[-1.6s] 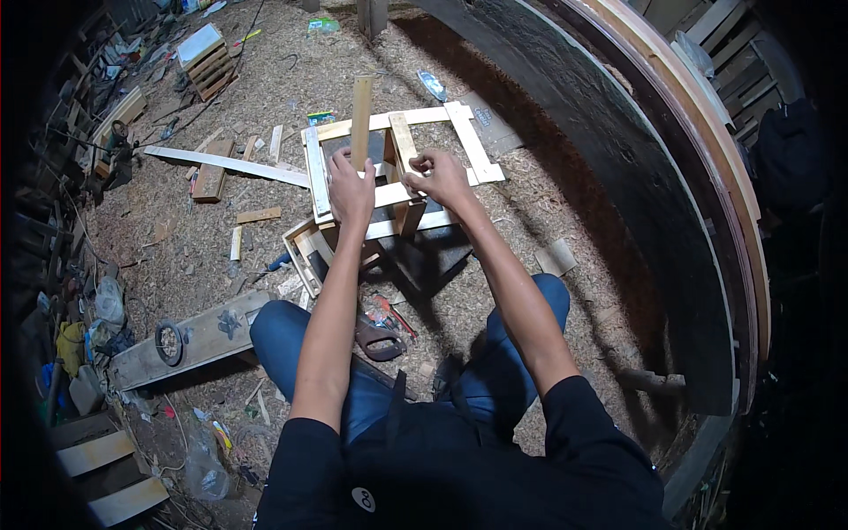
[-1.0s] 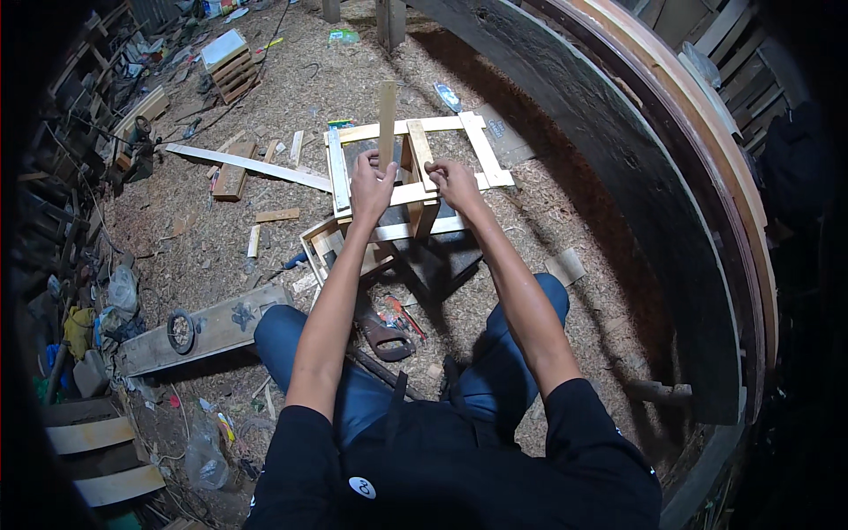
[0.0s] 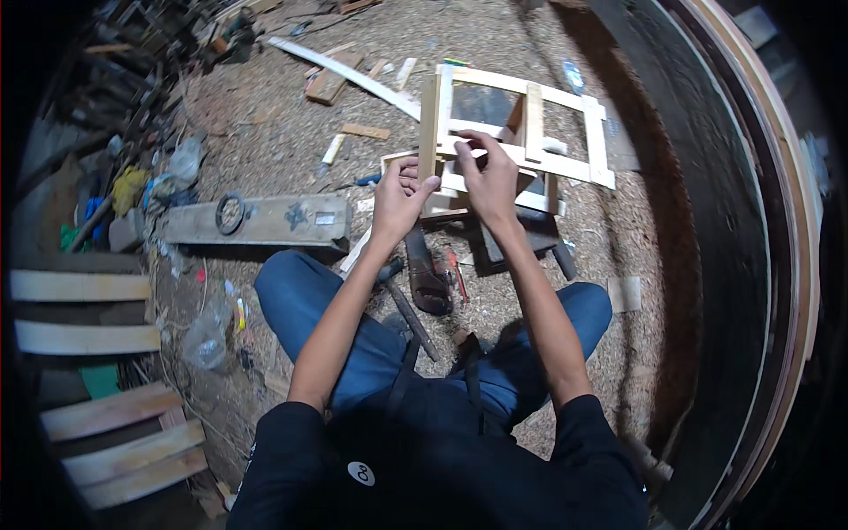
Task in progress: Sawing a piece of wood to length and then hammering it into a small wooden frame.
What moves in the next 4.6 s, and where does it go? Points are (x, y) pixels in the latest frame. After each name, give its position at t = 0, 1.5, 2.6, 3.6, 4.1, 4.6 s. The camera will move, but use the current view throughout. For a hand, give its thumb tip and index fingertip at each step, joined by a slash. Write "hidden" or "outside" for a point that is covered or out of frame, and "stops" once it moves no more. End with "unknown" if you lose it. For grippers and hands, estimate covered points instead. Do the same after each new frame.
short wooden slat: (429, 129) (272, 215) (289, 206) stops
metal ring holding nails: (229, 215) (231, 219) (254, 220) stops
left hand: (434, 179)/(419, 164) (277, 237)/(273, 227) (267, 214)/(265, 212) (280, 223)/(278, 210) (269, 216)/(267, 212) (268, 213)/(272, 212)
right hand: (460, 147)/(464, 138) (317, 220)/(322, 217) stops

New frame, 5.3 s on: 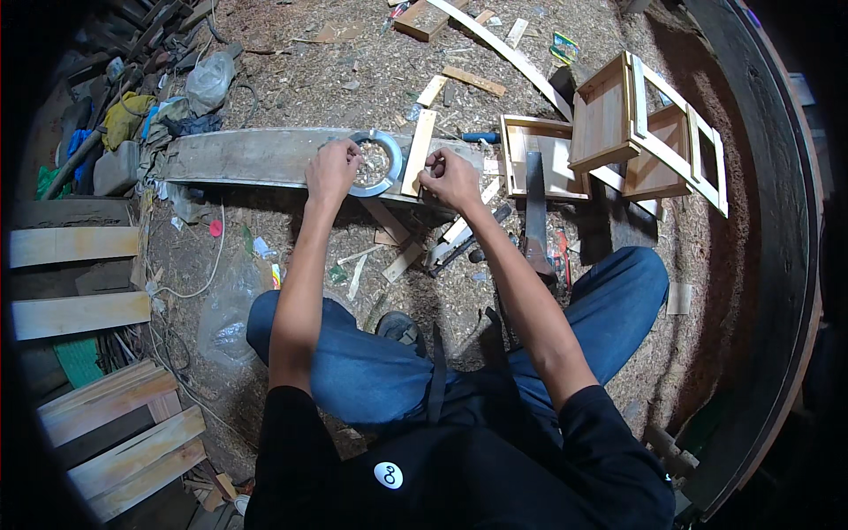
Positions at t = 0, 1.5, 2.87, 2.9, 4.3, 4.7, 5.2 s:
metal ring holding nails: (370, 163) (395, 171) (414, 173) stops
left hand: (358, 159)/(354, 154) (378, 179)/(370, 165) (394, 157)/(390, 154) (397, 157)/(392, 154) (405, 160)/(399, 156) (411, 155)/(406, 149) (385, 166)/(382, 159)
right hand: (422, 175)/(434, 167) (435, 171)/(442, 163) (439, 175)/(438, 168) (439, 175)/(439, 168) (431, 175)/(434, 167) (420, 168)/(423, 164) (421, 182)/(423, 167)

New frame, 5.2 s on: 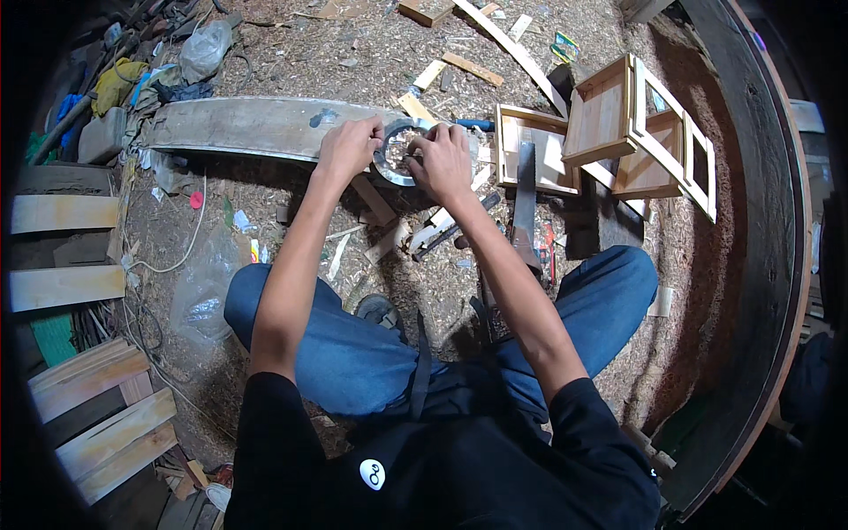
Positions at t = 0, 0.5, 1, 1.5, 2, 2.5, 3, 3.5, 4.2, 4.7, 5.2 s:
left hand: (378, 142)/(376, 135) (381, 141)/(377, 135) (382, 141)/(378, 134) (382, 142)/(379, 135) (383, 141)/(379, 134) (390, 135)/(386, 129) (405, 135)/(401, 131) (406, 137)/(406, 136) (480, 156)/(476, 149) (477, 239)/(471, 234) (466, 231)/(462, 226)
right hand: (414, 161)/(417, 146) (411, 153)/(407, 138) (412, 153)/(412, 141) (405, 156)/(407, 141) (408, 155)/(414, 145) (413, 143)/(418, 140) (419, 135)/(418, 134) (427, 124)/(421, 127) (506, 152)/(501, 150) (485, 239)/(491, 237) (477, 254)/(483, 245)

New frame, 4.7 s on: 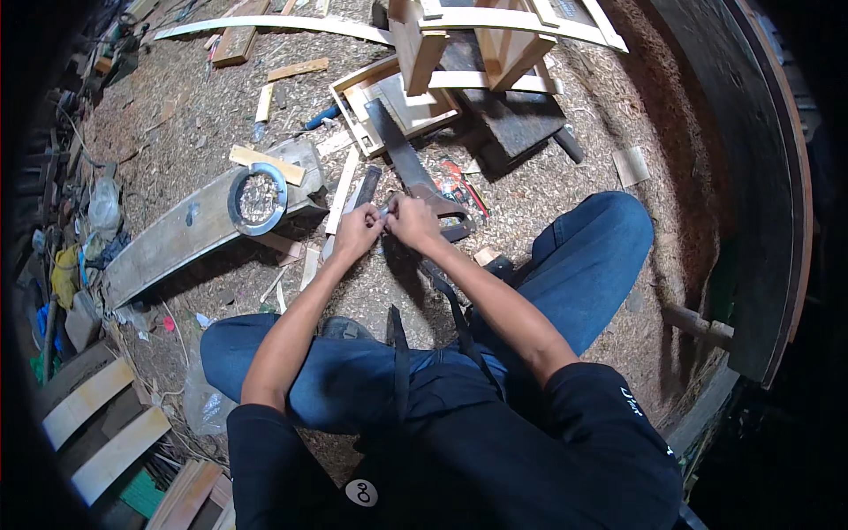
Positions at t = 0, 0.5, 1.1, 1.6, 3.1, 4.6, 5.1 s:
ball-peen hammer: (415, 252) (402, 257) (452, 193) (634, 88) (592, 54) (584, 55) (579, 53)
pale wooden crosspiece: (543, 11) (543, 11) (543, 11) (543, 11) outside stops
left hand: (382, 220)/(376, 218) (369, 218)/(364, 216) (352, 72)/(349, 71) outside outside (525, 6)/(520, 1) (518, 3)/(515, 0)
right hand: (390, 215)/(396, 209) (400, 229)/(400, 218) (399, 147)/(411, 141) (580, 37)/(581, 42) (539, 20)/(557, 22) (540, 20)/(552, 20) (536, 19)/(548, 17)

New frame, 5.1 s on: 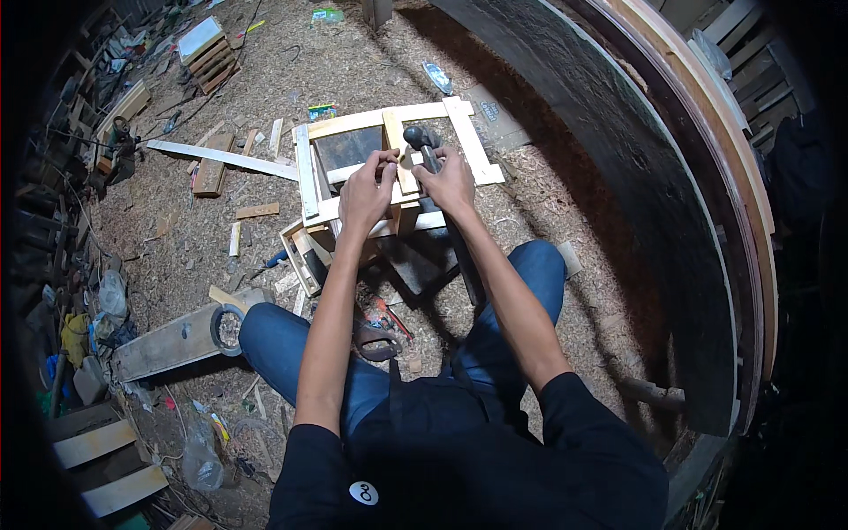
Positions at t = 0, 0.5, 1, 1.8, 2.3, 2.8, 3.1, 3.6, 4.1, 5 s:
ball-peen hammer: (445, 205) (444, 207) (445, 202) (455, 199) (449, 202) (464, 210) (472, 215) (469, 209) (471, 199) (472, 198)
left hand: (392, 165)/(392, 160) (390, 165)/(388, 162) (390, 160)/(391, 157) (384, 158)/(384, 155) (406, 179)/(403, 174) (410, 180)/(405, 175) (402, 181)/(401, 173) (399, 186)/(401, 175) (397, 187)/(402, 176) (395, 189)/(394, 181)
right hand: (416, 170)/(434, 158) (413, 171)/(433, 161) (414, 171)/(433, 162) (419, 171)/(441, 165) (415, 171)/(436, 164) (435, 165)/(445, 166) (435, 174)/(447, 173) (430, 166)/(444, 167) (429, 159)/(442, 160) (427, 156)/(438, 163)

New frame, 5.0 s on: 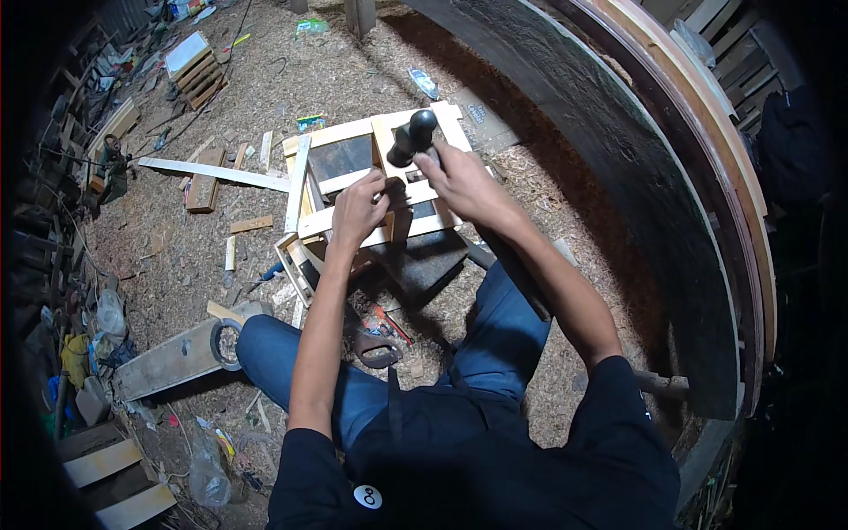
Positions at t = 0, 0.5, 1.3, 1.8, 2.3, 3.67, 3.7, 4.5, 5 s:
ball-peen hammer: (464, 199) (469, 217) (462, 203) (459, 186) (485, 200) (466, 189) (466, 186) (462, 198) (465, 209)
left hand: (388, 195)/(386, 187) (400, 216)/(394, 184) (395, 221)/(387, 193) (396, 218)/(385, 194) (404, 214)/(394, 187) (387, 195)/(387, 187) (388, 194)/(388, 186) (389, 190)/(386, 183) (398, 189)/(395, 184)
right hand: (418, 160)/(429, 166) (424, 175)/(439, 181) (415, 165)/(427, 169) (412, 148)/(424, 153) (445, 153)/(456, 160) (421, 145)/(431, 154) (421, 147)/(432, 156) (416, 154)/(433, 169) (425, 165)/(438, 170)

